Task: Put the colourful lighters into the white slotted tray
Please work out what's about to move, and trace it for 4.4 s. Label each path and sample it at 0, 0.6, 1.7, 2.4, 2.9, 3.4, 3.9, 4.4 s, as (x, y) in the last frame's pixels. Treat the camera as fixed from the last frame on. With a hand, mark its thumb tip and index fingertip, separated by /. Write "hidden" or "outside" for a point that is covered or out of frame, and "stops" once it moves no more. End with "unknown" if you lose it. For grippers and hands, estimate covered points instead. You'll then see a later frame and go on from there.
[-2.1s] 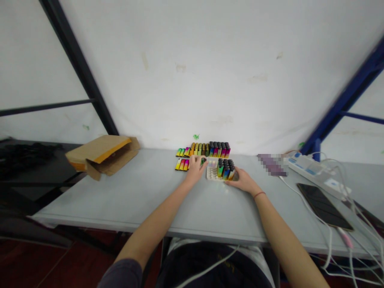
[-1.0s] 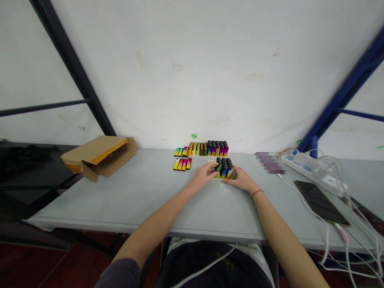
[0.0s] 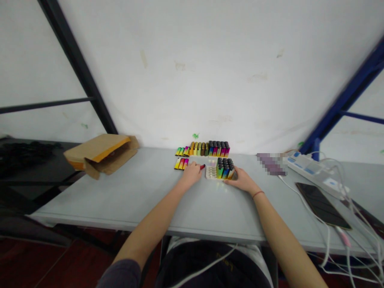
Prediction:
red and yellow lighter: (202, 167) (200, 164) (195, 164) (209, 165) (212, 165) stops
magenta and yellow lighter: (186, 164) (186, 164) (186, 164) (186, 164) (186, 164) (192, 163) (198, 160) (194, 162)
left hand: (201, 170)/(202, 169) (204, 158)/(202, 163) (194, 158)/(196, 165) (210, 162)/(211, 159) (212, 165)/(214, 159) (192, 164)/(190, 164) (201, 159)/(201, 161) (193, 152)/(196, 160)

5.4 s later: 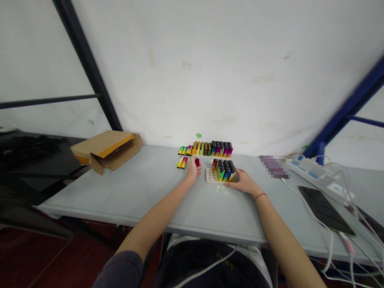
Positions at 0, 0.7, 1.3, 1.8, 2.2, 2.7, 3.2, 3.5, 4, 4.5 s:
magenta and yellow lighter: (197, 163) (195, 163) (205, 162) (213, 167) stops
red and yellow lighter: (184, 162) (184, 162) (184, 162) (184, 162) (184, 162) (197, 164) (198, 163) (199, 165) (198, 163) (196, 163)
left hand: (195, 154)/(199, 163) (194, 155)/(196, 162) (210, 160)/(209, 158) (214, 166)/(214, 162) (200, 159)/(202, 156) (197, 165)/(196, 165) (201, 159)/(200, 160) (203, 154)/(200, 160) (196, 153)/(198, 163) (194, 156)/(197, 163)

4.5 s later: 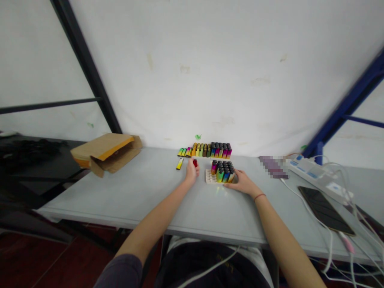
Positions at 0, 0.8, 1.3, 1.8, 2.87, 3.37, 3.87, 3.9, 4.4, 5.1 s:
red and yellow lighter: (196, 164) (208, 164) (214, 170) stops
silver and yellow lighter: (180, 164) (180, 164) (180, 164) hidden (197, 164) (194, 163) (190, 162) (190, 162) (192, 164) (192, 156)
left hand: (193, 157)/(196, 164) (213, 165)/(213, 163) (216, 169)/(217, 166) (187, 157)/(184, 158) (197, 152)/(199, 160) (192, 155)/(195, 162) unknown

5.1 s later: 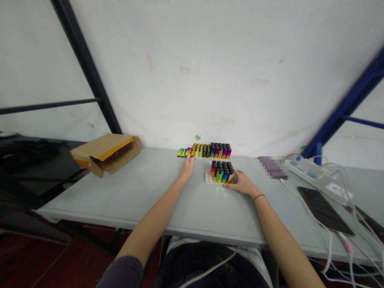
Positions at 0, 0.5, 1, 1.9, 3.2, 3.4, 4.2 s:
silver and yellow lighter: (191, 157) (195, 159) (195, 161) (212, 171) stops
left hand: (193, 157)/(194, 160) (195, 160)/(197, 160) (200, 157)/(200, 158) (214, 170)/(214, 167) (190, 158)/(191, 153) (190, 160)/(190, 155) (189, 162)/(189, 155)

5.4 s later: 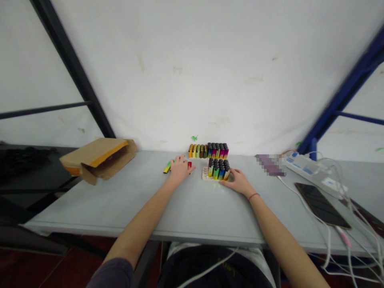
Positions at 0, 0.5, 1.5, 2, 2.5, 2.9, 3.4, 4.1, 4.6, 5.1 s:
red and yellow lighter: (190, 166) (193, 165) (193, 163) (190, 167) (191, 167) (188, 167) (203, 167) (212, 173) stops
green and yellow lighter: hidden hidden hidden hidden hidden hidden (185, 167) (185, 167) (194, 167) (193, 164)
left hand: (194, 166)/(189, 164) (193, 167)/(192, 164) (195, 158)/(195, 165) (188, 162)/(191, 169) (188, 160)/(191, 169) (185, 160)/(188, 167) (207, 169)/(206, 167) (209, 171)/(212, 166) (194, 170)/(195, 168) (196, 161)/(196, 165)

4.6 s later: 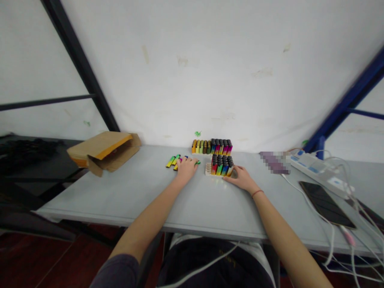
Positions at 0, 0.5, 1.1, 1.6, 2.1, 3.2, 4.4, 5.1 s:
green and yellow lighter: (197, 162) (197, 159) (196, 161) (195, 162) (193, 162) (197, 156) (209, 161) (209, 161)
blue and yellow lighter: (184, 162) (184, 162) (184, 162) (184, 162) (184, 162) (184, 162) hidden (196, 156)
left hand: (197, 165)/(198, 164) (200, 156)/(199, 160) (193, 151)/(198, 161) (192, 154)/(196, 163) (190, 158)/(194, 163) (200, 154)/(200, 156) (200, 154)/(203, 151) (198, 156)/(199, 157)

